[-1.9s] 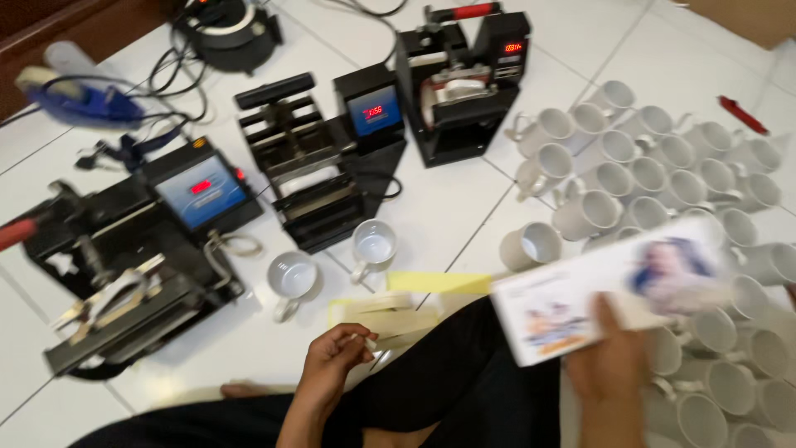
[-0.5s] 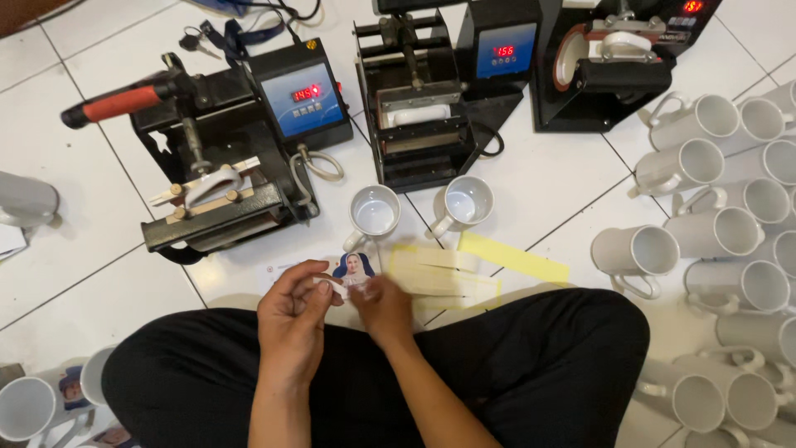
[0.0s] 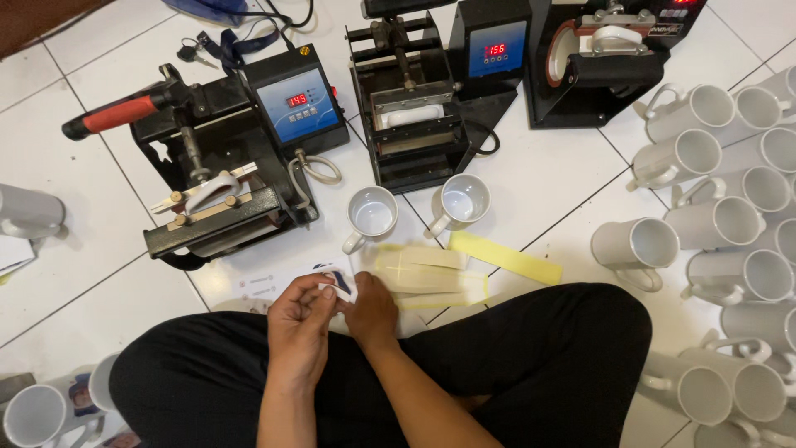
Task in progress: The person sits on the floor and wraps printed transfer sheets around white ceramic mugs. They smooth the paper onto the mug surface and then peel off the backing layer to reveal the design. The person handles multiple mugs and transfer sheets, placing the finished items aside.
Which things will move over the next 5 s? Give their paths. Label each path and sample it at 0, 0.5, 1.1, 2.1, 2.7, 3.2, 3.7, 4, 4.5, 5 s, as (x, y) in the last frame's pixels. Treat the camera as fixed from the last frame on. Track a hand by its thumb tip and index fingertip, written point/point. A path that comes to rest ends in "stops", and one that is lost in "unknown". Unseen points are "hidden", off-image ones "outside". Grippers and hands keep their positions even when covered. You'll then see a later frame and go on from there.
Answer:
stack of printed transfer sheets: (296, 284) (271, 300) stops
white ceramic mug with printed design: (372, 214) (372, 214) (372, 214) (372, 214) (372, 214) (372, 214) (373, 208) (367, 228) (366, 249) (368, 242)
curled printed transfer sheet: hidden hidden hidden hidden hidden hidden (365, 228) (367, 245) (361, 271) (358, 267)
small strip of tape: (328, 287) (349, 279) (390, 290) (352, 310) (274, 356) hidden hidden hidden hidden hidden
left hand: (332, 298)/(332, 290) (356, 288)/(355, 282) (394, 306)/(393, 289) (334, 327)/(334, 314) (255, 328)/(256, 316) (362, 269)/(344, 257) (340, 256)/(351, 244) (358, 241)/(350, 236) (362, 252)/(360, 255) (364, 250)/(360, 250)
right hand: (338, 306)/(358, 296) (354, 310)/(371, 296) (405, 306)/(402, 290) (378, 314)/(377, 311) (293, 377)/(282, 362) (323, 385)/(313, 364) (413, 319)/(410, 315) (391, 300)/(379, 272) (380, 293)/(375, 272) (372, 300)/(366, 274)

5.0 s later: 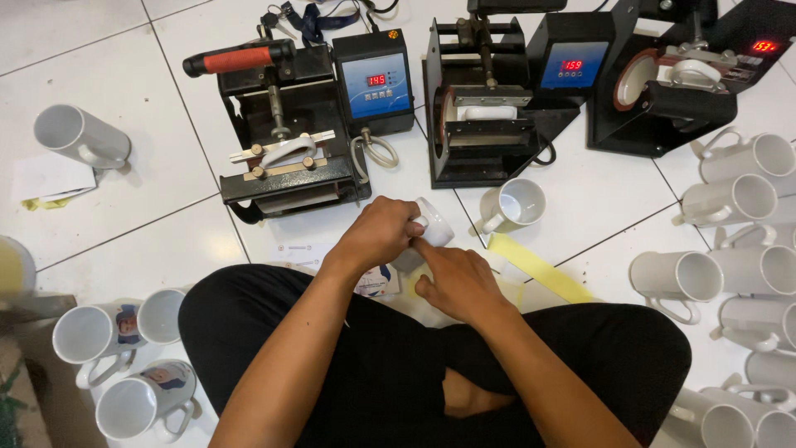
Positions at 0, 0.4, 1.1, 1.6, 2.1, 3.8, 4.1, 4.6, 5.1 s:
white ceramic mug with printed design: (427, 230) (421, 225) (433, 239) (428, 288) (427, 304) (448, 223) (449, 216) (445, 211) (431, 212)
curled printed transfer sheet: (412, 253) (418, 248) (437, 267) (474, 248) (636, 234) (653, 445) (664, 408) (528, 336) (477, 311)
left hand: (422, 237)/(415, 238) (418, 224)/(411, 227) (416, 244)/(408, 248) (396, 286)/(405, 288) (403, 304)/(410, 308) (431, 240)/(423, 241) (423, 233)/(417, 238) (414, 230)/(414, 234) (394, 229)/(392, 216)
right hand: (425, 286)/(420, 261) (453, 263)/(464, 261) (438, 281)/(457, 242) (511, 261)/(516, 249) (655, 233)/(680, 216) outside/(680, 445) (717, 446)/(699, 410) (571, 327)/(563, 323) (494, 296)/(499, 287)

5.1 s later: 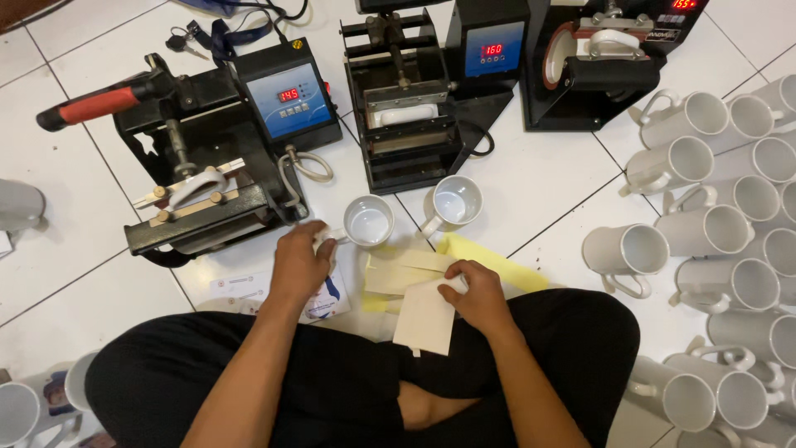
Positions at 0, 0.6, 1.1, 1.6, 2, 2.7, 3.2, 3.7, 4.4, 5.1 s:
white ceramic mug with printed design: (454, 203) (454, 203) (481, 218) (491, 226) (476, 232) (463, 249) (453, 262) (493, 186) (484, 291) (450, 269)
curled printed transfer sheet: hidden hidden hidden hidden (455, 254) (451, 263) (447, 269) (515, 224) (553, 142) (508, 258)
left hand: (329, 246)/(327, 232) (430, 248)/(426, 240) (458, 236)/(450, 233) (479, 225)/(470, 239) (462, 213)/(458, 226) (479, 207)/(473, 221) (474, 214)/(468, 227) (449, 198)/(454, 194) (436, 289)/(447, 297) (390, 291)/(405, 281)
right hand: (445, 297)/(450, 286) (452, 290)/(450, 284) (483, 272)/(476, 246) (474, 283)/(485, 273) (499, 283)/(477, 247) (489, 275)/(492, 265) (467, 253)/(485, 259) (517, 246)/(544, 242) (625, 156)/(658, 118) (507, 272)/(513, 246)

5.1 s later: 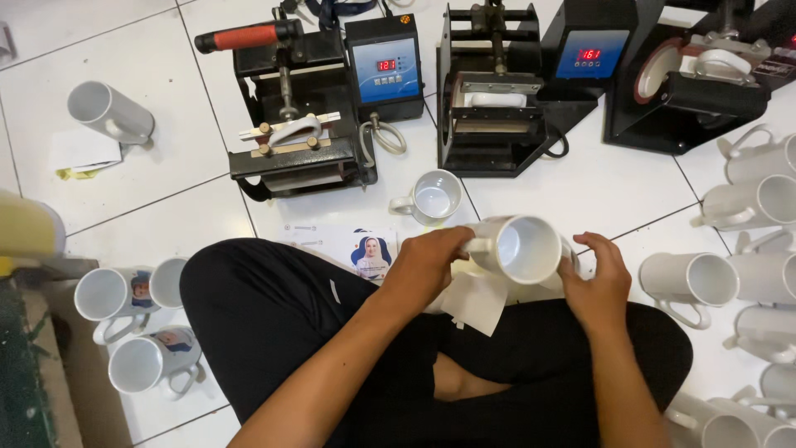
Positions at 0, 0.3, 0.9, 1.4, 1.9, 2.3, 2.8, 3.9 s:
white ceramic mug with printed design: (435, 198) (435, 198) (435, 198) (435, 198) (435, 198) (435, 198) (435, 198) (443, 213)
white ceramic mug with printed design: (519, 249) (517, 231) (425, 209) (333, 188) (158, 175) (156, 186) (206, 194) (213, 197)
curled printed transfer sheet: (475, 300) (475, 300) (458, 284) (489, 284) (521, 285) stops
curled printed transfer sheet: (570, 258) (565, 236) stops
yellow backing sheet with tape strips: (489, 270) (489, 270) (450, 267) (457, 265) stops
left hand: (455, 259)/(474, 251) (462, 246)/(472, 239) (368, 249)/(375, 235) (279, 241)/(281, 232) (120, 255)/(114, 240) (127, 231)/(123, 229) (199, 225)/(194, 228) (214, 237)/(202, 247)
right hand: (567, 270)/(578, 246) (543, 293)/(553, 277) (471, 313)/(465, 290) (471, 287)/(492, 241) (415, 279)/(411, 248) (365, 266)/(386, 217) (359, 248)/(391, 207) (423, 251)/(430, 250)

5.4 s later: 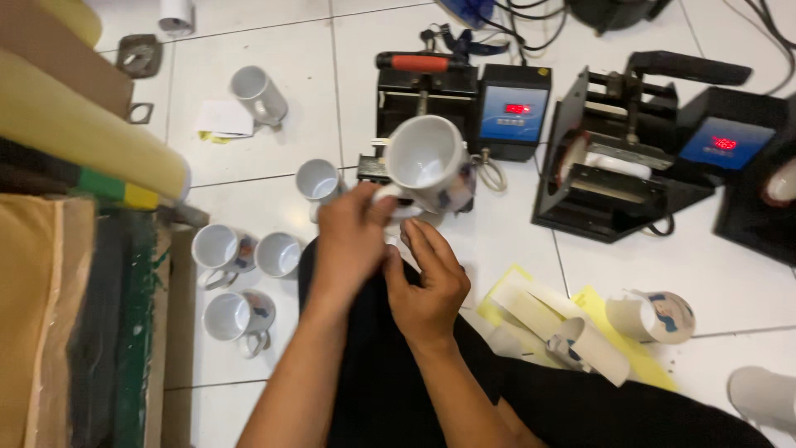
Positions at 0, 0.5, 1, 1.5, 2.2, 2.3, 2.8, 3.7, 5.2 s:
white ceramic mug with printed design: (430, 164) (264, 156) (263, 190) (275, 197) stops
curled printed transfer sheet: (590, 351) (590, 351) (590, 351) (590, 351) (590, 351) (579, 335) (603, 354) (568, 365) hidden
curled printed transfer sheet: (650, 316) (650, 316) (650, 316) (650, 316) (650, 316) (650, 316) (650, 316) (584, 357) hidden
left hand: (392, 204)/(395, 204) (249, 196)/(249, 197) (253, 213)/(251, 220) (269, 221)/(259, 228) (268, 220)/(250, 238) (267, 215)/(251, 231) (429, 241)/(425, 254) (630, 405)/(634, 327) (651, 399)/(661, 343)
right hand: (395, 249)/(409, 230) (347, 260)/(347, 251) (332, 245)/(332, 242) (334, 248)/(332, 243) (509, 294)/(523, 287) (554, 344)/(581, 310) (622, 359)/(632, 353) (565, 363)/(583, 338) (673, 406)/(600, 353)

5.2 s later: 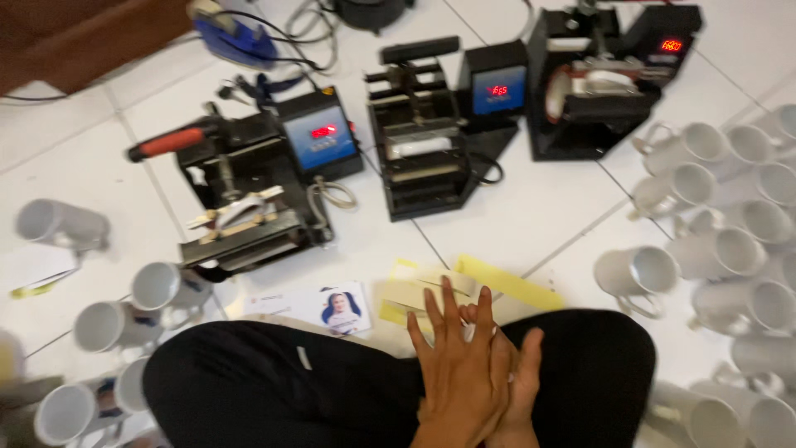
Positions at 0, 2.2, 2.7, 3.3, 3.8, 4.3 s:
right hand: (534, 338)/(470, 319) (457, 332)/(463, 326) (455, 325)/(461, 318) (466, 311)/(467, 314) stops

